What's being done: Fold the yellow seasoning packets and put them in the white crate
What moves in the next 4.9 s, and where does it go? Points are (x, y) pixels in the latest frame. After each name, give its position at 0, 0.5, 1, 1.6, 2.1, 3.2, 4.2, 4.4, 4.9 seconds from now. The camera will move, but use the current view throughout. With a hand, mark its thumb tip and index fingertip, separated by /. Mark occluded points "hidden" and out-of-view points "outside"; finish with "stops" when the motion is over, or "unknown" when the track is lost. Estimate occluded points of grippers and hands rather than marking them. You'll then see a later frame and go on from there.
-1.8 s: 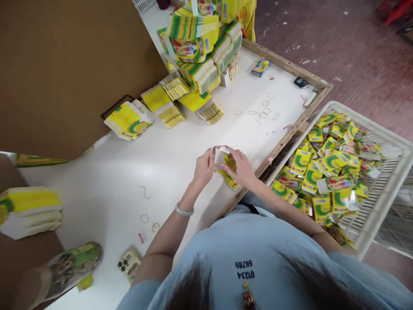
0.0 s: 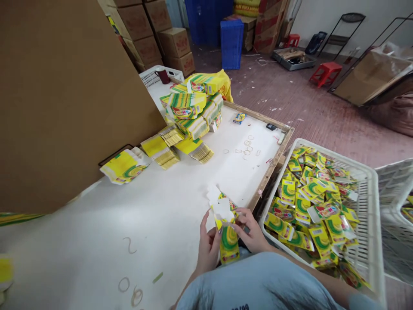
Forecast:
yellow-green packet box: (219, 203) (219, 203) (219, 203) (219, 203) (219, 203) (229, 194) (232, 220) (231, 219) (233, 226)
left hand: (219, 228)/(211, 212) (224, 229)/(222, 214) (225, 229)/(227, 219) (227, 229)/(227, 221) (224, 228)/(227, 219) (218, 198)/(214, 182) (232, 221)/(234, 216) (232, 221)/(234, 217) (229, 227)/(214, 208)
right hand: (233, 226)/(230, 223) (238, 222)/(234, 219) (234, 237)/(228, 222) (235, 239)/(228, 222) (233, 229)/(226, 222) (223, 196)/(221, 187) (232, 209)/(233, 205) (232, 209)/(233, 205) (234, 218)/(237, 211)

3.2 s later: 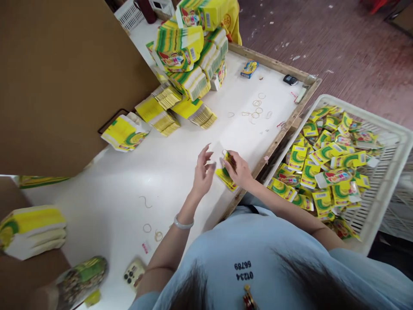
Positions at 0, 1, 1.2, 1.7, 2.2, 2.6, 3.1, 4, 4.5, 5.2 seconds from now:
yellow-green packet box: (226, 160) (230, 186) (229, 185) (231, 192) (237, 202) (240, 201) (241, 201) (350, 192) (343, 194) (343, 194)
left hand: (217, 165)/(213, 148) (231, 186)/(235, 181) (232, 186)/(234, 182) (229, 191)/(214, 174) (231, 188)/(235, 180) (236, 189)/(238, 187) (235, 190)/(238, 184) (221, 157)/(215, 155) (215, 158)/(210, 170) (233, 179)/(235, 164)
right hand: (223, 162)/(221, 153) (232, 175)/(233, 171) (232, 175)/(233, 171) (234, 183)/(237, 177) (243, 184)/(240, 180) (242, 197)/(239, 186) (243, 201)/(238, 186) (359, 176)/(353, 175) (219, 171)/(221, 157) (234, 161)/(225, 158)

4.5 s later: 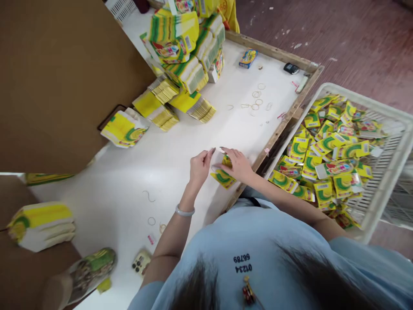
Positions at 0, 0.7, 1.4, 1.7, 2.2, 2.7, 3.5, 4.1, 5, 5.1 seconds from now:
yellow-green packet box: (223, 162) (229, 163) (239, 193) (241, 194) (242, 194) (242, 194) (243, 194) (276, 196) (339, 201) (339, 201)
yellow-green packet box: (223, 177) (223, 177) (223, 177) (223, 177) (223, 177) (223, 177) (223, 177) (226, 170) (224, 164) (223, 163)
left hand: (213, 151)/(209, 164) (232, 172)/(234, 156) (231, 188)/(230, 176) (231, 184)/(232, 170) (236, 184)/(238, 177) (235, 185)/(237, 178) (236, 192)/(239, 175) (218, 154)/(212, 158) (226, 175)/(211, 155) (222, 173)/(215, 157)
right hand: (219, 165)/(220, 150) (233, 153)/(224, 151) (240, 178)/(236, 178) (247, 182)/(241, 177) (242, 193)/(235, 180) (242, 194)/(235, 177) (244, 184)/(237, 175) (329, 158)/(358, 147) unknown

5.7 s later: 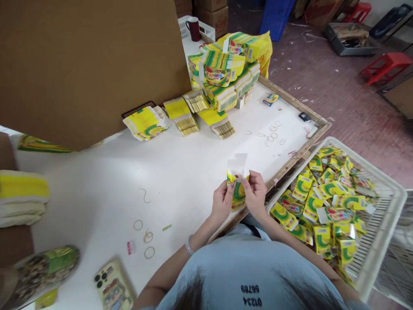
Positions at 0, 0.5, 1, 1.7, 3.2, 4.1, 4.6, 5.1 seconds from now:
yellow-green packet box: (237, 186) (240, 206) (243, 222) (240, 223) hidden hidden hidden hidden
stack of flat yellow packets: (223, 68) (223, 68) (223, 68) (223, 68) (211, 71) (234, 151) (230, 157) (226, 163)
left hand: (234, 182)/(237, 188) (237, 201)/(229, 181) (234, 206)/(235, 193) (234, 207)/(234, 198) (215, 174)/(213, 168) (233, 168)/(207, 141) (230, 178)/(221, 172) (219, 182)/(212, 170)
right hand: (241, 178)/(245, 174) (248, 194)/(247, 190) (248, 209)/(244, 200) (249, 220)/(238, 202) (201, 77)/(210, 44) (238, 152)/(237, 129) (234, 153)/(245, 136) unknown

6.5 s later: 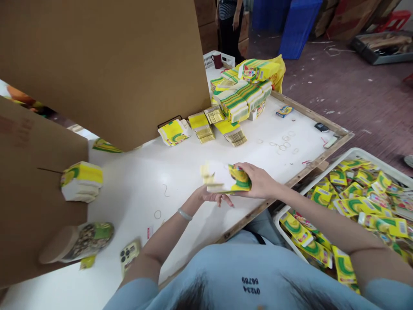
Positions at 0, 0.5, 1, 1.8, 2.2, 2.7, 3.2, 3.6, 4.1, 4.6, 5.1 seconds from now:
stack of flat yellow packets: (226, 177) (233, 173) (241, 181) (240, 177) (240, 178) (233, 176) (233, 176) (234, 176) (234, 179) (237, 166) (233, 160)
right hand: (233, 194)/(231, 169) (236, 185)/(240, 168) (237, 180)/(240, 178) (236, 172)/(238, 174) (235, 180)/(235, 167) (237, 186)/(233, 164) (237, 187)/(233, 165) (236, 186)/(235, 163) (223, 180)/(225, 155) (231, 161)/(251, 137) (227, 171)/(236, 145)

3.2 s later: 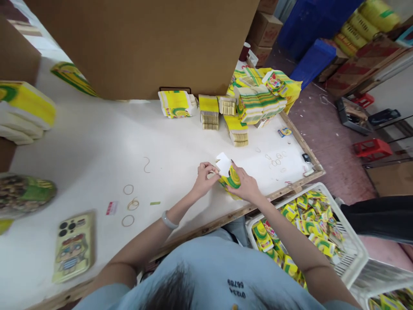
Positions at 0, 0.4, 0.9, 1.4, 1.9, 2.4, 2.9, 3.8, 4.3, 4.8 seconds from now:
stack of flat yellow packets: (228, 175) (230, 175) (228, 178) (238, 167) (232, 159) (245, 160) (264, 155) (236, 175) (234, 181) (234, 181)
stack of flat yellow packets: hidden hidden hidden (231, 183) (230, 183) (231, 175) (236, 167) (204, 150) stops
left hand: (219, 177)/(219, 177) (219, 188)/(219, 186) (219, 193)/(222, 183) (224, 190)/(224, 177) (233, 193)/(230, 176) (242, 194)/(227, 172) (245, 183)/(241, 160) (228, 183)/(219, 155) (236, 189)/(228, 176) (231, 189)/(224, 174)
right hand: (228, 186)/(231, 164) (228, 185)/(233, 163) (218, 175)/(228, 151) (235, 160)/(262, 144) (223, 167)/(240, 146) (249, 152)/(240, 153) (259, 160)/(268, 151) (231, 175)/(233, 168) (235, 172)/(232, 180) (236, 174)/(247, 170)

